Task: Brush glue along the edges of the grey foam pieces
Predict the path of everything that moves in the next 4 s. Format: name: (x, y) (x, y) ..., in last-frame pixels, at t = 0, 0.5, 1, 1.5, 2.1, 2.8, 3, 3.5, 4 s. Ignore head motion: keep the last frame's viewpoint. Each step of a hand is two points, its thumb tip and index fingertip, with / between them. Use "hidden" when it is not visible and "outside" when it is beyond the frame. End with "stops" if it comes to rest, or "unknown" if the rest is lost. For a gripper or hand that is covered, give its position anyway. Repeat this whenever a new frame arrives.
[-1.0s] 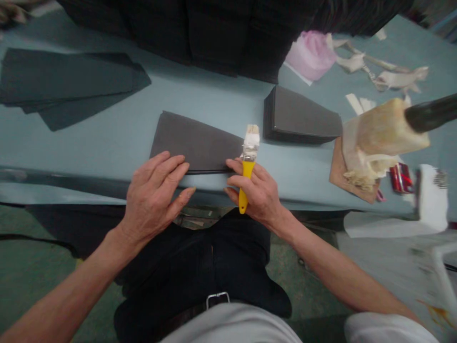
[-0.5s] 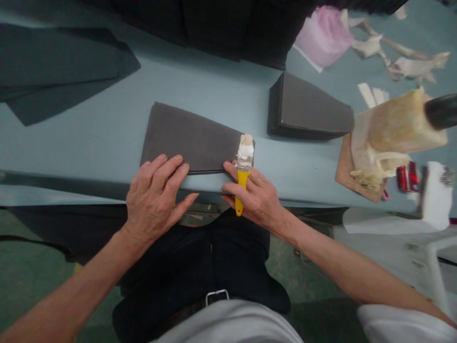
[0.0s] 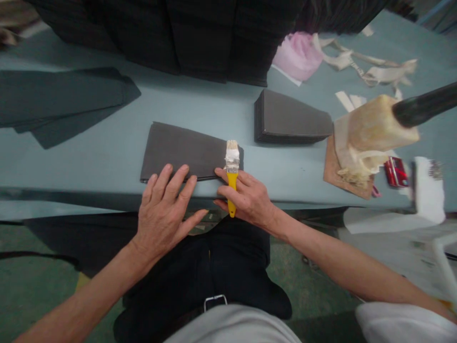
yellow-handled glue brush: (232, 177) (232, 176) (233, 176) (234, 176) (215, 182) (216, 185) (216, 184) (214, 183) (226, 177)
left hand: (201, 206)/(195, 176) (212, 203)/(205, 171) (208, 203)/(199, 169) (195, 204)/(190, 169) (195, 202)/(190, 170) (189, 193)/(185, 169) (189, 167)/(192, 150) (201, 158)/(205, 142) (199, 162)/(207, 141)
right hand: (215, 200)/(220, 196) (212, 201)/(221, 195) (213, 199)/(221, 195) (213, 201)/(217, 195) (197, 208)/(199, 200) (198, 208)/(202, 197) (197, 208)/(202, 196) (197, 207)/(204, 197) (197, 196)/(202, 184)

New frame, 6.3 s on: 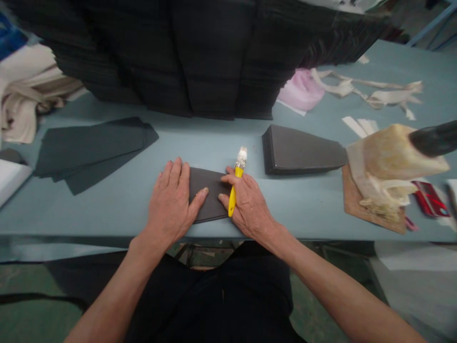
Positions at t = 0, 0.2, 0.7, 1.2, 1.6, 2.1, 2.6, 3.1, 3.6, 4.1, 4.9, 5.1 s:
yellow-handled glue brush: (237, 181) (236, 181) (235, 183) (234, 185) (233, 186) (234, 186) (234, 185) (235, 189) (234, 187) (227, 182) (240, 183) (253, 186)
dark tapered fabric piece: (89, 146) (89, 146) (89, 146) (89, 146) (91, 146) (83, 146) (117, 180) (166, 190) (168, 191) (165, 191) (177, 194) (187, 197)
left hand: (204, 188)/(187, 165) (203, 189)/(186, 166) (203, 188)/(185, 166) (156, 176)/(144, 155) (129, 156)/(117, 146) (111, 147)/(102, 143) (144, 178)/(149, 172) (201, 210)/(196, 191) (199, 208)/(198, 193) (202, 218)/(207, 207) (220, 233)/(223, 218) (221, 234)/(224, 219)
right hand: (221, 196)/(219, 182) (221, 196)/(220, 183) (220, 195)/(220, 185) (220, 195)/(219, 186) (220, 195)/(218, 186) (221, 195)/(219, 186) (223, 195)/(219, 186) (224, 197)/(219, 193) (222, 195)/(216, 193) (220, 193)/(210, 195) (231, 197)/(221, 199) (242, 198)/(233, 201)

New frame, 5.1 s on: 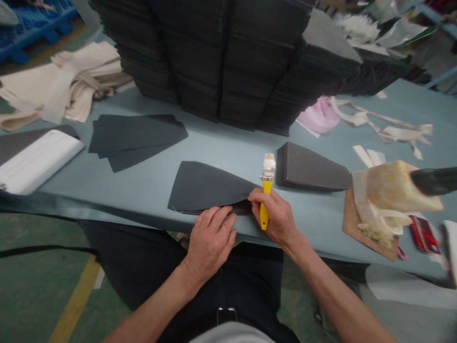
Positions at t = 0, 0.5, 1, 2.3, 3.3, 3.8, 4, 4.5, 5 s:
yellow-handled glue brush: (266, 191) (276, 195) (275, 197) (274, 202) (277, 201) (278, 199) stops
dark tapered fabric piece: (210, 190) (219, 187) stops
left hand: (232, 227)/(236, 215) (231, 227)/(235, 216) (227, 227)/(232, 224) (189, 211)/(186, 194) (187, 208)/(186, 198) (186, 207)/(184, 197) stops
right hand: (255, 200)/(247, 201) (263, 204)/(257, 205) (263, 206)/(256, 207) (258, 213)/(257, 211) (257, 211)/(258, 211) (257, 211)/(259, 209) (257, 211)/(260, 209) (259, 208)/(260, 207) (260, 207)/(260, 207)

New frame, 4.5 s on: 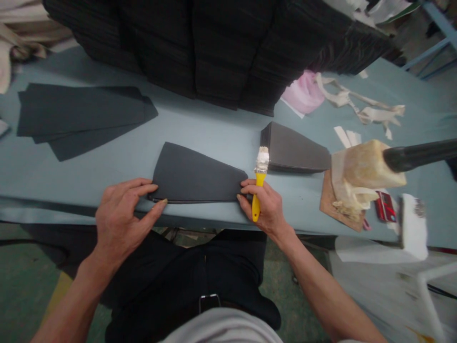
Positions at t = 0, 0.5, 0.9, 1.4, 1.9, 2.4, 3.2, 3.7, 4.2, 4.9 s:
yellow-handled glue brush: (259, 183) (260, 183) (259, 183) (260, 183) (259, 183) (258, 184) (221, 184) (236, 197) (235, 195) (232, 194)
left hand: (161, 198)/(155, 188) (161, 196)/(155, 187) (160, 197)/(157, 187) (158, 200)/(153, 187) (177, 193)/(182, 182) (193, 186)/(195, 180) (194, 183)/(193, 178) (193, 183)/(193, 177) (213, 188)/(216, 179) (212, 190)/(216, 182)
right hand: (240, 194)/(241, 193) (241, 193)/(241, 193) (241, 193)/(240, 193) (241, 194)/(241, 193) (241, 193)/(240, 193) (242, 193)/(240, 193) (204, 202)/(206, 192) (220, 209)/(220, 206) (221, 207)/(220, 204) (222, 204)/(216, 202)

